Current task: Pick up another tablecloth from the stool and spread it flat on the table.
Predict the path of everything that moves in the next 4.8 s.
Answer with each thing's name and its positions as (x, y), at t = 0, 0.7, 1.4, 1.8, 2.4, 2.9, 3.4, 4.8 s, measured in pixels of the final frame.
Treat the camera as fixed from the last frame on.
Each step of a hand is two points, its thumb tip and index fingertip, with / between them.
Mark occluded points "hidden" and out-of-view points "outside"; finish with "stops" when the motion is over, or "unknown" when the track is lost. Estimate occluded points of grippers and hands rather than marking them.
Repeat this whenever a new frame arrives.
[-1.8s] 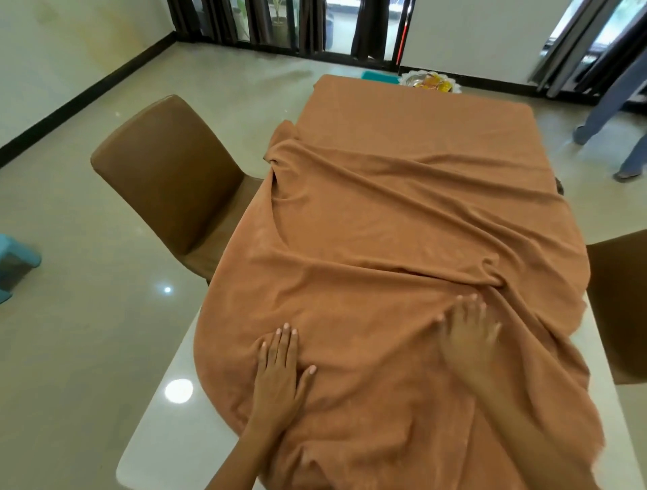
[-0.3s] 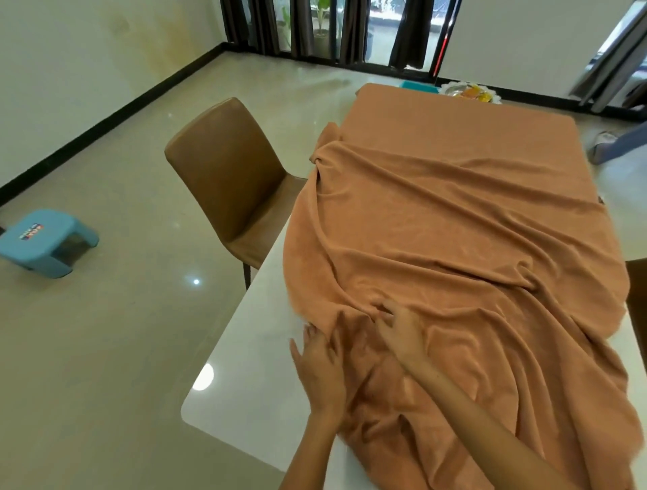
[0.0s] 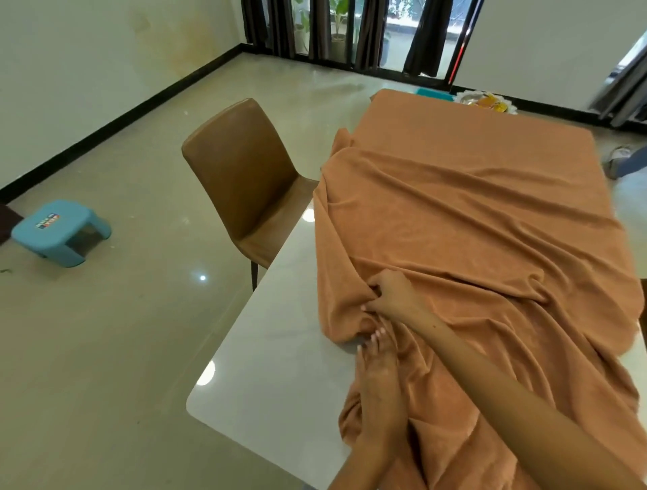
orange-brown tablecloth: (475, 263) (471, 254) (445, 250) (438, 253) (446, 267) (452, 254) (444, 261) (416, 279)
left hand: (395, 360)/(376, 325) (332, 312)/(331, 307) (196, 300)/(190, 293) (257, 337)/(224, 330) (257, 330)/(244, 318) (303, 306)/(277, 289) (311, 322)/(309, 294) (274, 385)/(261, 348)
right hand: (361, 310)/(372, 305) (439, 349)/(452, 335) (448, 345)/(458, 324) (408, 346)/(421, 328) (325, 445)/(332, 395) (441, 328)/(444, 326) (356, 392)/(359, 399) (369, 397)/(403, 377)

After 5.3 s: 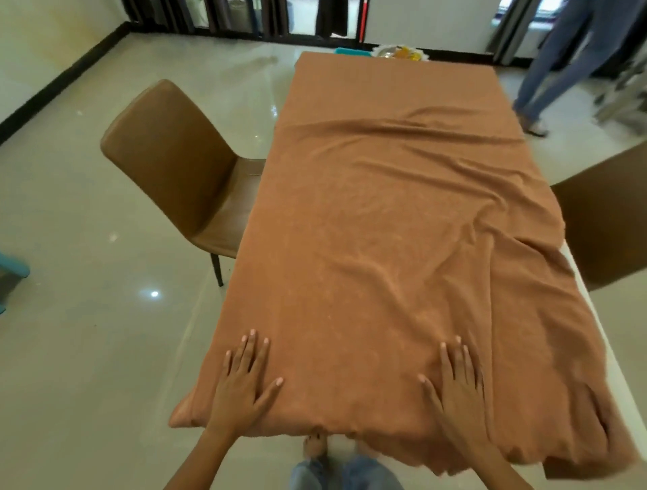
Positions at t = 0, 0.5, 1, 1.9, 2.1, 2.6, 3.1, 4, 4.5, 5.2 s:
orange-brown tablecloth: (399, 248) (392, 251) (408, 245) (464, 252) (456, 255) (468, 253) (408, 241) (369, 237) (391, 246) (399, 257)
left hand: (278, 376)/(261, 338) (354, 368)/(337, 327) (446, 369)/(418, 332) (529, 395)/(501, 356) (520, 388)/(508, 350) (404, 389)/(390, 356) (309, 378)/(302, 348) (275, 350)/(255, 325) (278, 352)/(266, 326) (416, 401)/(401, 373)
right hand: (421, 371)/(442, 347) (479, 374)/(518, 364) (546, 387)/(573, 379) (592, 405)/(613, 387) (540, 377)/(557, 349) (522, 379)/(526, 360) (343, 370)/(339, 345) (333, 357)/(335, 333) (315, 369)/(312, 338) (434, 384)/(439, 354)

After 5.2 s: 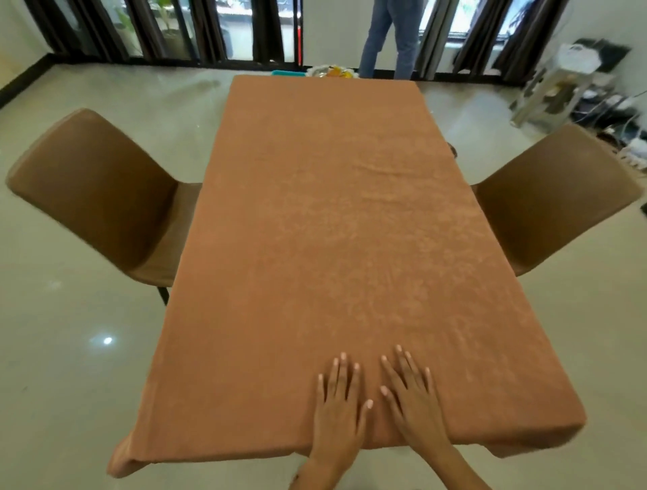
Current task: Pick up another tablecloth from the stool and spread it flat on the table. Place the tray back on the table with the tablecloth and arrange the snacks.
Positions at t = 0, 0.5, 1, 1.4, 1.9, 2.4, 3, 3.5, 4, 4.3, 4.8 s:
orange-brown tablecloth: (339, 263) (390, 264) (305, 242) stops
left hand: (368, 405)/(353, 379) (535, 373)/(510, 345) (620, 308)/(585, 289) (616, 203)/(592, 199) (595, 120)/(572, 123) (544, 98)/(528, 104) (470, 46)/(456, 56) (414, 54)/(404, 60) (367, 50)/(358, 54) (342, 57)/(334, 57) (329, 85)/(320, 89)
right hand: (385, 384)/(387, 353) (565, 399)/(556, 373) (632, 306)/(618, 312) (633, 197)/(620, 202) (592, 108)/(583, 115) (532, 77)/(529, 84) (451, 51)/(452, 56) (402, 52)/(400, 58) (361, 46)/(360, 51) (347, 54)/(344, 57) (344, 69)/(339, 68)

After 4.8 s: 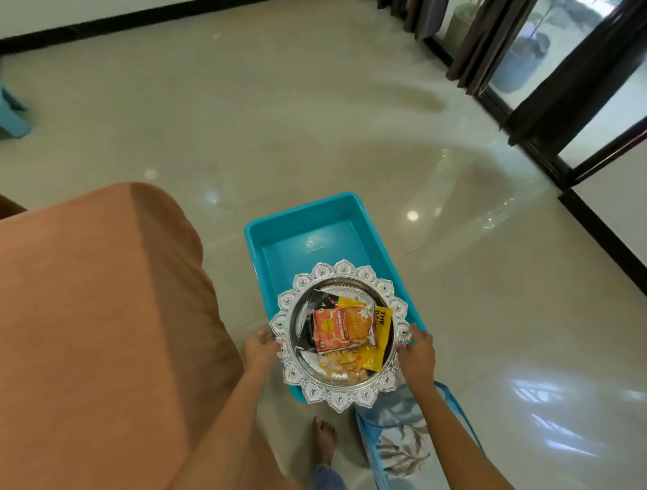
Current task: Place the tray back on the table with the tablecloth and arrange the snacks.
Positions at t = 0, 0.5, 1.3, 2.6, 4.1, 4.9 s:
ornate silver tray: (341, 334) (332, 324) outside outside outside outside
orange-red snack packet: (342, 327) (335, 316) outside outside outside outside
yellow snack packet: (374, 343) (372, 333) outside outside outside outside
handful of loose golden snack pieces: (343, 365) (338, 361) outside outside outside outside
left hand: (281, 348)/(275, 327) (254, 354)/(250, 324) outside outside outside outside
right hand: (401, 345)/(406, 329) (407, 327)/(414, 307) outside outside outside outside

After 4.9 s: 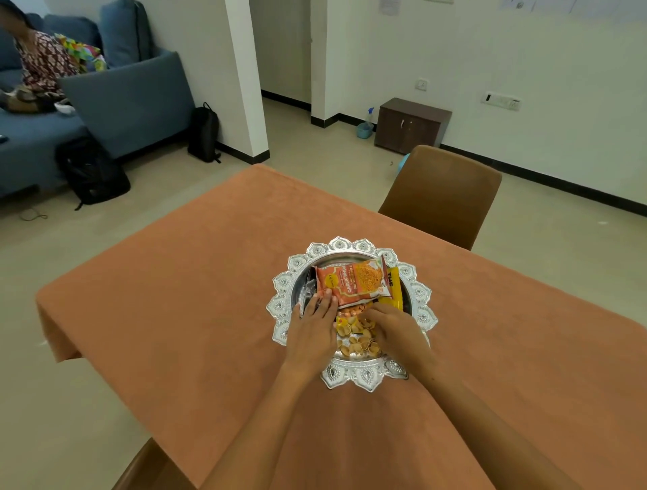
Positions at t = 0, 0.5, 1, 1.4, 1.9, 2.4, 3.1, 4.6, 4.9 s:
yellow snack packet: (389, 295) (385, 289) (391, 306) (391, 306) (391, 306) (391, 306) (394, 292) (376, 326) (394, 306)
handful of loose golden snack pieces: (356, 337) (356, 337) (342, 340) (358, 338) (333, 331) (309, 359) (317, 360) (330, 349) (342, 347)
left hand: (334, 317)/(334, 289) (325, 308)/(338, 291) (299, 316)/(314, 299) (299, 311)/(316, 294) (333, 303)/(344, 287) (300, 329)/(322, 313) (307, 332)/(331, 316) (319, 325)/(345, 314) (340, 326)/(351, 313)
right hand: (381, 327)/(362, 318) (377, 310)/(357, 299) (342, 337)/(337, 328) (357, 320)/(350, 319) (328, 320)/(320, 317) (348, 341)/(349, 306) (358, 324)/(356, 320) (361, 316)/(359, 313) (333, 329)/(333, 321)

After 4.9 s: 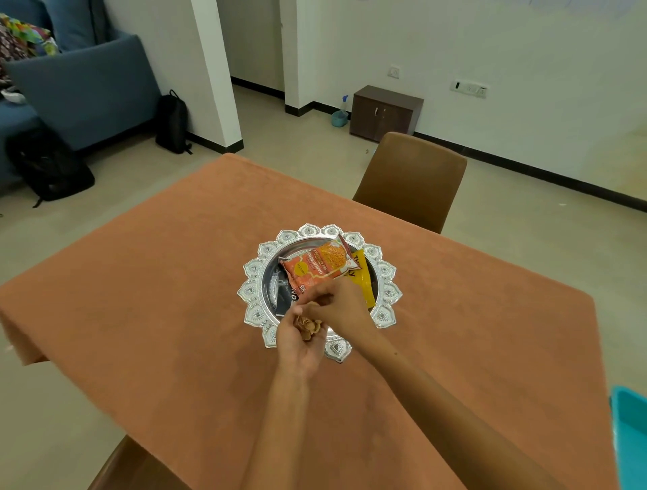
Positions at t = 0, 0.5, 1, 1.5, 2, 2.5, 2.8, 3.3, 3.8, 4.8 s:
yellow snack packet: (362, 283) (362, 283) (362, 283) (338, 307) (339, 299) (359, 284) stops
handful of loose golden snack pieces: (307, 325) (283, 327) (288, 333) (290, 331) (288, 322) (289, 327) (286, 331) (292, 330) (281, 332) (327, 332)
left hand: (307, 308)/(316, 293) (274, 307)/(295, 294) (278, 311)/(302, 298) (280, 311)/(304, 298) (281, 301)/(301, 290) (280, 306)/(303, 294) (279, 310)/(300, 298) (285, 309)/(303, 300) (275, 312)/(295, 300) (312, 312)/(332, 295)
right hand: (300, 310)/(299, 303) (319, 323)/(323, 299) (330, 314)/(325, 315) (328, 302)/(328, 304) (326, 312)/(327, 299) (322, 321)/(322, 316) (323, 323)/(325, 317) (298, 309)/(298, 308) (325, 322)/(323, 322) (367, 304)/(352, 295)

